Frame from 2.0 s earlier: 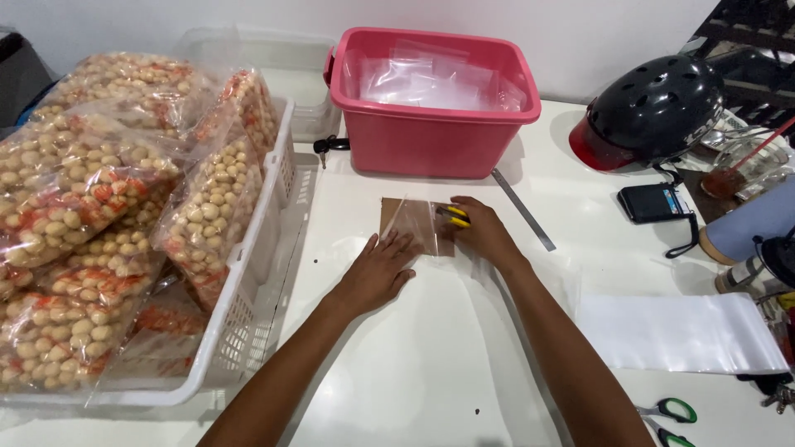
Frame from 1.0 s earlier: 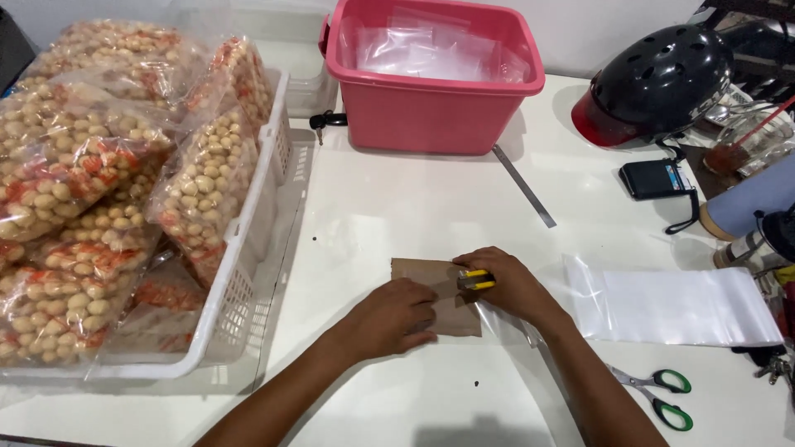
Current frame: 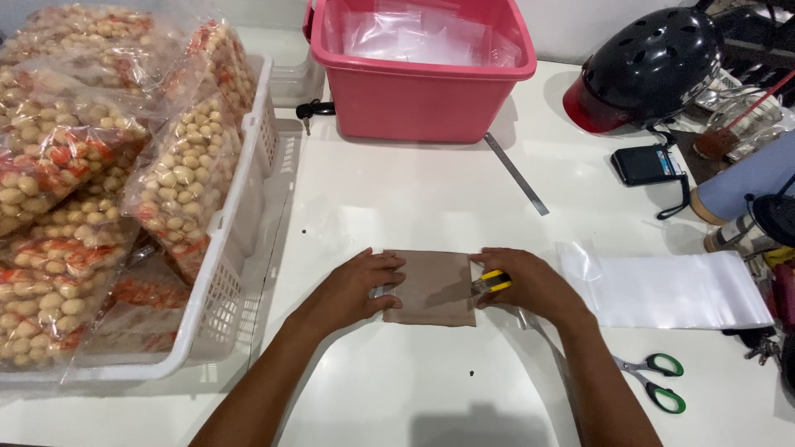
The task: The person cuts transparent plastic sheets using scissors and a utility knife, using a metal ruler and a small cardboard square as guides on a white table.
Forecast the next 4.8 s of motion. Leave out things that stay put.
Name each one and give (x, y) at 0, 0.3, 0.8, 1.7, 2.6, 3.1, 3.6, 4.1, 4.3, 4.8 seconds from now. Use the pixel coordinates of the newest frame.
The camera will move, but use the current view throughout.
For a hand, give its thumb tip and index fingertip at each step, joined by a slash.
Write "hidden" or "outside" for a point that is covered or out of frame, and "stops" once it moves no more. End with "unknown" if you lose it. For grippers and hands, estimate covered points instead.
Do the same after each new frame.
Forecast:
yellow utility knife: (492, 282) (500, 278) (534, 195) (603, 171) (478, 341) (494, 301) (508, 284) stops
metal ruler: (515, 174) (515, 174) (515, 174) (561, 176) (461, 314) (464, 321) (467, 328) (466, 327) (465, 322) (463, 318)
long clear plastic sheet: (466, 291) (470, 291) (485, 290) stops
left hand: (402, 303)/(406, 278) (420, 305)/(408, 296) (432, 306)/(444, 280) (440, 326)/(439, 284) (457, 315)/(450, 271) (460, 322)/(454, 277) (466, 330)/(457, 280) (464, 328)/(460, 277) (461, 319)/(458, 272) (465, 323)/(459, 270)
right hand: (475, 313)/(482, 285) (485, 308)/(485, 269) (521, 212)/(533, 206) (595, 199)/(598, 193) (466, 350)/(488, 359) (493, 324)/(505, 293) (503, 300)/(517, 307) (503, 295)/(519, 285) stops

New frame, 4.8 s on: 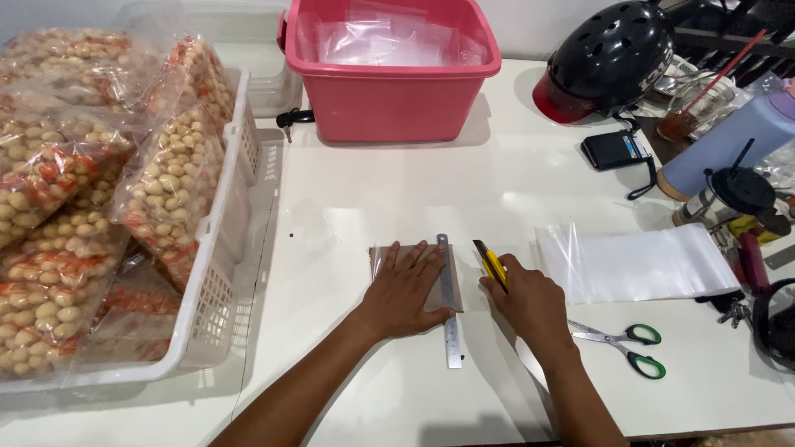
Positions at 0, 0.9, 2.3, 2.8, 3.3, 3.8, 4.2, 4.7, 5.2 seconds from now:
yellow utility knife: (492, 264) (463, 260) (477, 325) (475, 288) (466, 275) (477, 333) (481, 237) (485, 249) (471, 271)
left hand: (453, 310)/(444, 260) (456, 313)/(444, 262) (460, 325)/(443, 257) stops
right hand: (490, 283)/(501, 269) (468, 278)/(470, 264) (488, 328)/(475, 324) (475, 294)/(474, 275) (462, 285)/(462, 272) (496, 347)/(482, 351) (463, 257)/(486, 224) (463, 267)/(490, 235) (472, 276)/(470, 260)

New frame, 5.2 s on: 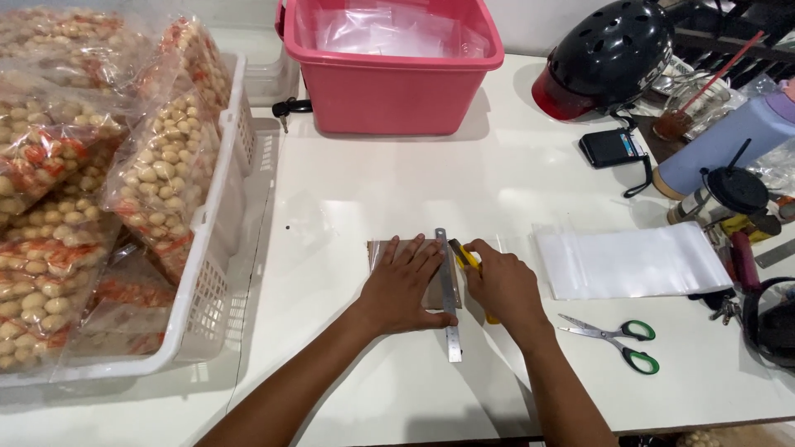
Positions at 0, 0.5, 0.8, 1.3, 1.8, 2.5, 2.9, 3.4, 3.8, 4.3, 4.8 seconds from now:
yellow utility knife: (470, 266) (460, 286) (471, 326) (465, 262) (461, 255) (463, 309) (474, 335) (491, 231) (496, 224) (513, 219) (480, 206)
long clear plastic sheet: (472, 268) (472, 268) (472, 268) (472, 268) (472, 268) (472, 268) (472, 268) (488, 268) (515, 259) (541, 237) (541, 239)
small clear plastic piece: hidden hidden hidden hidden hidden hidden hidden (406, 271) (406, 271) (398, 266) (391, 260)
left hand: (458, 321)/(443, 256) (455, 319)/(442, 255) (457, 323)/(441, 250) (458, 322)/(442, 255) (459, 321)/(441, 256) (457, 322)/(441, 249) (457, 321)/(440, 247) (456, 320)/(441, 252) (456, 322)/(445, 255) (449, 308)/(432, 244) (431, 281)/(419, 231)
right hand: (471, 271)/(469, 255) (469, 302)/(470, 297) (482, 333)/(478, 328) (468, 270)/(465, 254) (466, 267)/(466, 250) (479, 321)/(474, 314) (493, 350)/(479, 330) (456, 264)/(498, 227) (468, 262)/(501, 225) (489, 220)/(516, 206) (465, 223)/(470, 214)

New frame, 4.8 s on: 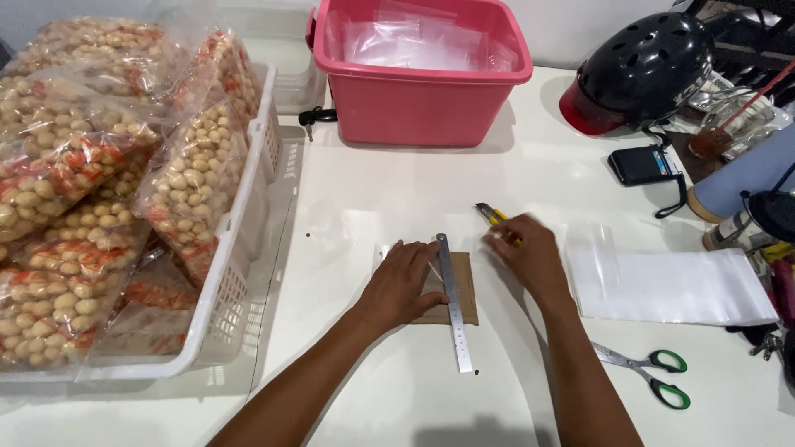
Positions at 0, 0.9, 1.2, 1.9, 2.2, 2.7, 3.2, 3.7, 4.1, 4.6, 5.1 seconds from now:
yellow utility knife: (501, 223) (513, 236) (513, 236) (513, 236) (513, 236) (513, 236) (513, 236) (513, 236) (511, 230) (505, 230) (514, 234)
brown cardboard square: (431, 288) (431, 288) (431, 288) (431, 288) (431, 288) (431, 288) (431, 288) (431, 288) (431, 289) (426, 266) (428, 263)
small clear plastic piece: (407, 273) (402, 273) (406, 268) (414, 275) (426, 231) (428, 239) (355, 247) (347, 242) (338, 240) stops
left hand: (447, 297)/(437, 246) (439, 284)/(437, 250) (431, 276)/(421, 226) (412, 244)/(416, 219) (401, 253)/(366, 197) (386, 223)/(392, 224) (317, 246)/(303, 199) (321, 241)/(314, 248) (425, 307)/(436, 279) (435, 298)/(437, 263) (443, 299)/(441, 259)
right hand: (485, 240)/(490, 230) (487, 301)/(489, 304) (514, 298)/(502, 288) (432, 259)/(430, 234) (465, 231)/(461, 225) (468, 230)/(461, 222) (393, 222)/(397, 202) (372, 229)/(372, 218) (516, 247)/(520, 228) (506, 250)/(511, 226) (520, 254)/(525, 222)

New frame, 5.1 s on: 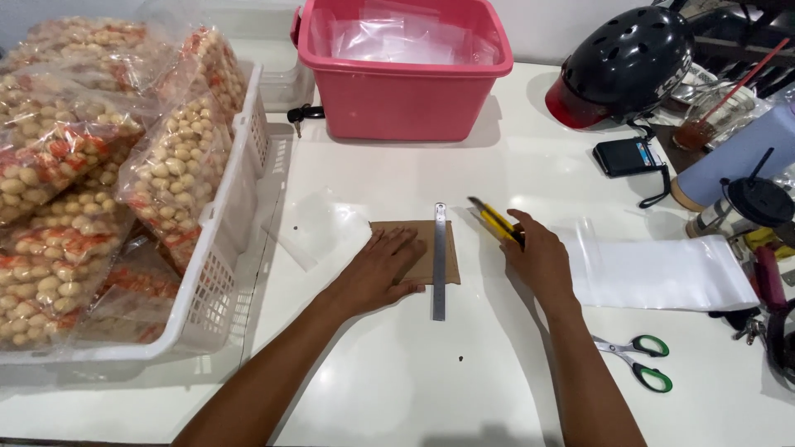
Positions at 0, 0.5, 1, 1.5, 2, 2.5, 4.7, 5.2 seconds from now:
yellow utility knife: (497, 222) (489, 215) (471, 217) (492, 225) (466, 234) (450, 237) (470, 215) (470, 215)
metal ruler: (440, 261) (439, 261) (417, 252) (404, 256) (402, 265) (390, 285) (369, 294) (369, 294)
long clear plastic sheet: (547, 252) (536, 255) (506, 252) (497, 253) (489, 259) stops
left hand: (428, 288)/(427, 249) (441, 307)/(441, 258) (432, 283)/(415, 251) (423, 281)/(411, 260) (418, 287)/(400, 242) (390, 282)/(381, 264) (421, 283)/(420, 267) (419, 284)/(423, 264)
right hand: (505, 243)/(510, 212) (491, 233)/(498, 214) (474, 239)/(480, 217) (475, 257)/(497, 228) (450, 268)/(472, 243) (439, 270)/(458, 244) unknown

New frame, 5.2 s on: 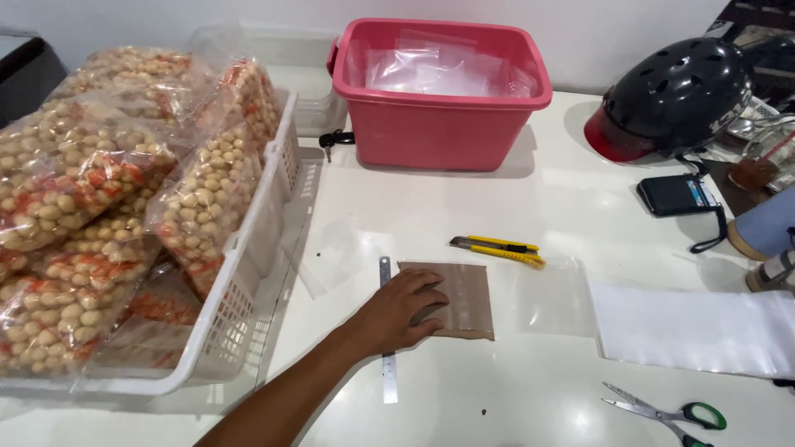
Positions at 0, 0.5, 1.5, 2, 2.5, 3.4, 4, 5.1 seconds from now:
green-handled scissors: (668, 420) (668, 420) (670, 419) (666, 413) (616, 418) (584, 419) (535, 419) (506, 373)
left hand: (441, 322)/(446, 301) (440, 324)/(445, 300) (451, 338)/(462, 310) (451, 337)/(460, 314) (452, 339)/(460, 311) (455, 341)/(461, 311) (481, 326)/(477, 303) (481, 316)/(471, 271)

